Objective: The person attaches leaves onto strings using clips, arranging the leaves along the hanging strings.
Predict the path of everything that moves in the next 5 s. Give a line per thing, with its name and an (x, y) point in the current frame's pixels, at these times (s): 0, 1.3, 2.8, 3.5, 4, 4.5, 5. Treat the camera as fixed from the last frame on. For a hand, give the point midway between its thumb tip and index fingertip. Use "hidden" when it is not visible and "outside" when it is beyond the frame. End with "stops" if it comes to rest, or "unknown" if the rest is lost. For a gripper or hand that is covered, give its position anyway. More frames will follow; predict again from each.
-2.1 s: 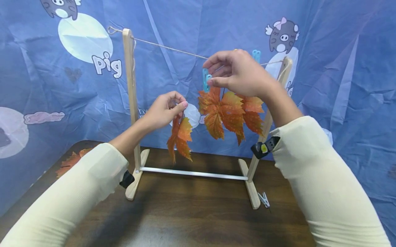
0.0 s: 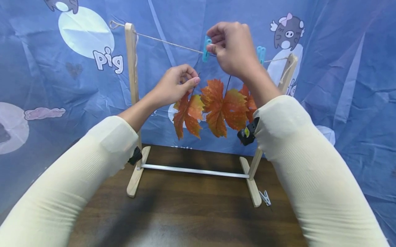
orange maple leaf: (189, 114) (193, 110) (194, 109) (195, 107) (195, 105) stops
blue clothespin: (206, 49) (206, 50) (204, 58) (205, 56) stops
left hand: (197, 82) (198, 77) (200, 76) (200, 76) (196, 76) (184, 84) (164, 99)
right hand: (205, 45) (206, 45) (203, 54) (203, 52) (210, 51) (220, 67) (244, 92)

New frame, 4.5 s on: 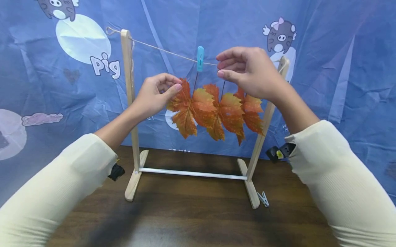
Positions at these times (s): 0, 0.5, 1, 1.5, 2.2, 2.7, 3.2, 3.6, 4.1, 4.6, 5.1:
orange maple leaf: hidden (94, 168) (94, 168) (94, 168) (94, 168) (94, 168) (92, 165) (96, 164) (102, 163) (106, 163) (102, 161)
left hand: (180, 87) (160, 103) (140, 118) (120, 130) (90, 151) (78, 175) (79, 182) (91, 184) (103, 187) (106, 189) (107, 186)
right hand: (215, 70) (238, 94) (262, 118) (269, 139) (264, 165) (257, 183) (254, 190) stops

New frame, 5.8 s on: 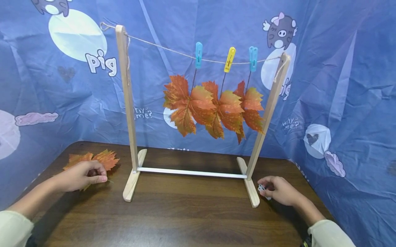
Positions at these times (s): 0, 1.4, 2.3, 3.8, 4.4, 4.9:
orange maple leaf: (94, 163) (98, 179) (124, 184) (161, 162) (164, 146) (164, 132)
pale gray clothespin: (263, 190) (234, 179) (205, 167) (183, 136) (185, 113) (184, 93)
left hand: (109, 176) (123, 162) (141, 155) (164, 131) (168, 115) (169, 100)
right hand: (254, 185) (226, 174) (199, 163) (179, 133) (182, 111) (181, 91)

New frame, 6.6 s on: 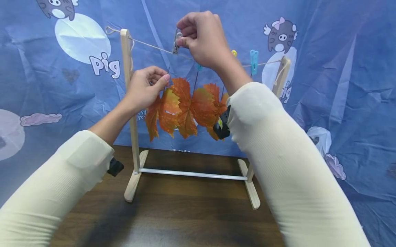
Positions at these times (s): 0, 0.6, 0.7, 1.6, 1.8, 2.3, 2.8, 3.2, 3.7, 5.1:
orange maple leaf: (163, 113) (163, 113) (163, 112) (162, 111) (162, 111) (161, 110) (162, 110) (162, 112) (167, 112) (173, 111)
pale gray clothespin: (177, 41) (178, 43) (178, 43) (177, 42) (178, 43) (176, 47) (177, 50) (176, 55) stops
right hand: (178, 37) (179, 38) (180, 38) (176, 37) (177, 39) (174, 43) (176, 46) (175, 51) (175, 51) (185, 38)

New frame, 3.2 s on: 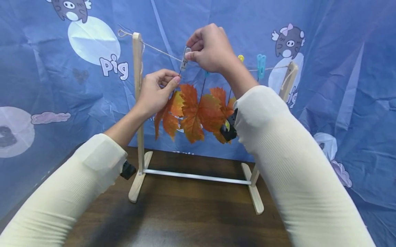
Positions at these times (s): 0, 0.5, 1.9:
orange maple leaf: (170, 114) (174, 114) (180, 113)
right hand: (185, 55) (185, 55) (194, 42)

